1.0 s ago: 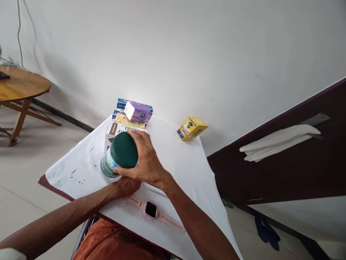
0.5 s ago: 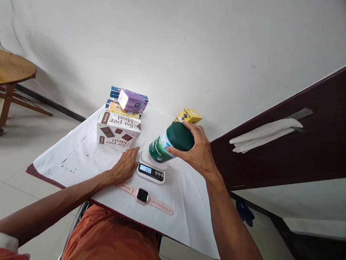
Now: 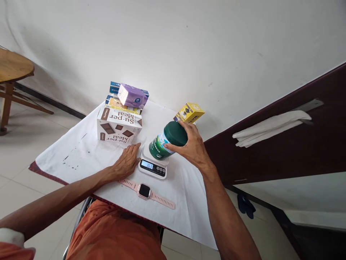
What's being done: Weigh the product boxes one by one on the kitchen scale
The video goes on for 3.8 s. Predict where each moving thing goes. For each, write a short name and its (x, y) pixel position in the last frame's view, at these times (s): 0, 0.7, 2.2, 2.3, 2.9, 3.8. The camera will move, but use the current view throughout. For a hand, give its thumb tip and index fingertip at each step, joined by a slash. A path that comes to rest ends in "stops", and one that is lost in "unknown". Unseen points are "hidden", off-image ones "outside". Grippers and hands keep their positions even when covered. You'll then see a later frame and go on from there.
green lidded canister: (168, 141) (169, 141) hidden (176, 108) stops
white Super Meal box: (119, 126) (119, 126) (119, 126) (119, 126) (119, 126) (171, 142)
right hand: (164, 144)/(175, 120) (161, 152)/(176, 135) unknown

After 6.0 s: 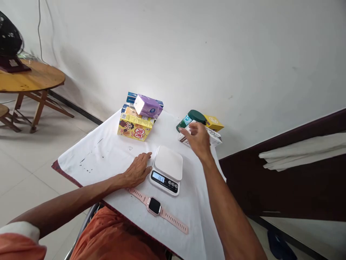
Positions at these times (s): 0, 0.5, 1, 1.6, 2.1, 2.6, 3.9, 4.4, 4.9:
purple tissue pack: (148, 107) (148, 105) (176, 126) (175, 155) (179, 155) (178, 150) (191, 126) stops
left hand: (150, 167)/(154, 155) (151, 168)/(154, 155) (149, 167)/(154, 154) (148, 165)/(153, 153) (160, 166)/(157, 142) (166, 163)/(166, 134) (186, 130)/(193, 109) (133, 129)/(138, 108) (129, 129)/(135, 112)
right hand: (181, 129)/(189, 126) (138, 109)/(159, 104) (175, 133)/(190, 120) (170, 163)/(196, 155) (203, 161)/(206, 159) (208, 164)/(200, 166) (207, 163)/(196, 168) (203, 163)/(195, 168) (200, 163)/(194, 168)

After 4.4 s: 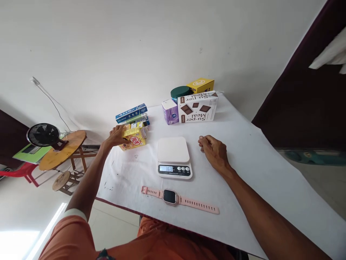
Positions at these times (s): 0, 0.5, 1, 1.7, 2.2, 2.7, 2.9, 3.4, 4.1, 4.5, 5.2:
yellow cartoon snack box: (133, 139) (133, 139) (132, 129) (173, 142) (173, 141) (210, 113) (213, 114) (210, 114) stops
small orange box: (124, 131) (124, 131) (124, 131) (124, 131) (124, 131) (124, 131) (124, 131) (124, 131) (127, 135) (124, 143) (173, 140)
left hand: (130, 143)/(126, 126) (127, 145)/(125, 131) (125, 134)/(120, 127) (164, 145)/(161, 128) (163, 143)/(160, 127) (200, 113)/(198, 105) (206, 114)/(204, 108) (205, 119)/(201, 104) (129, 139)/(124, 127) (124, 145)/(116, 140) (173, 146)/(165, 132)
right hand: (200, 136)/(199, 145) (199, 137)/(199, 145) (199, 136)/(199, 144) (200, 135)/(199, 143) (200, 135)/(200, 143) (236, 125)/(221, 133) (223, 125)/(215, 129) (202, 137)/(200, 135) (202, 139)/(201, 140) stops

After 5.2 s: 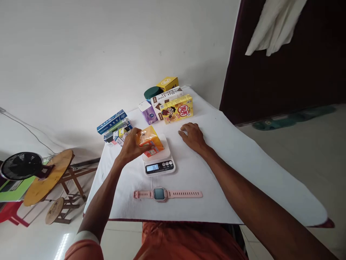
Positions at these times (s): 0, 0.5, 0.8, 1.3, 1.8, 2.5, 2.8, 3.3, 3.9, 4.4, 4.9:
small orange box: (150, 142) (151, 142) (151, 142) (149, 121) (159, 120) (155, 119) stops
small yellow and white box: (118, 135) (118, 135) (118, 135) (118, 135) (118, 135) (118, 135) (120, 138) (121, 137) (150, 143) (150, 143) (163, 124)
left hand: (152, 147)/(142, 135) (148, 140)/(140, 124) (149, 139)/(142, 121) (149, 123)/(143, 114) (158, 120)/(154, 110) (124, 140)/(115, 129) (125, 143)/(121, 129) (125, 137)/(122, 129) (153, 147)/(146, 135) (153, 153)/(145, 130) (166, 128)/(158, 117)

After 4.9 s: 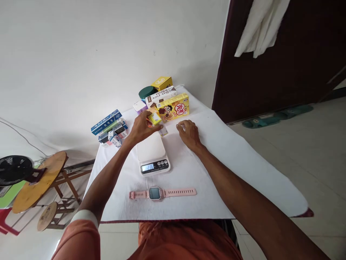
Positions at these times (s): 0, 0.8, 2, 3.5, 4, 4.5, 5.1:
small yellow and white box: (157, 123) (167, 117) stops
white and blue soap box: (115, 139) (115, 139) (114, 138) (145, 144) (166, 127) (181, 114) (180, 113)
left hand: (161, 127)/(153, 117) (170, 117)/(163, 111) (114, 135)/(111, 132) (126, 155)/(126, 152) (125, 159)/(125, 155) (127, 160)/(128, 156) (111, 141)/(103, 136)
right hand: (177, 126)/(176, 126) (168, 133)/(164, 129) (174, 131)/(173, 134) (147, 155)/(153, 132) (165, 130)/(174, 122) (176, 118)/(185, 114) (180, 132)/(190, 124)

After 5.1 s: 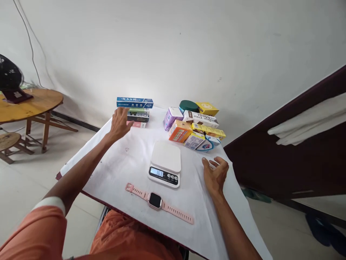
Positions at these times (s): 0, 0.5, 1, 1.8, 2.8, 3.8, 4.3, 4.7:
long blue toothpaste box: (135, 103) (137, 101) (136, 100) (172, 149) (174, 149) (241, 162) (217, 155) (217, 157)
left hand: (136, 121)/(131, 110) (138, 110)/(129, 101) (138, 106)/(129, 100) (160, 150)/(159, 141) (163, 148)/(161, 128) (226, 163)/(223, 152) (206, 157)/(214, 149) (155, 120)/(157, 111)
right hand: (204, 158)/(214, 157) (205, 159)/(209, 158) (205, 159)/(205, 158) (212, 160)/(212, 158) (213, 159)/(213, 157) (218, 184)/(225, 175) (226, 186)/(230, 179) (205, 168)/(205, 175)

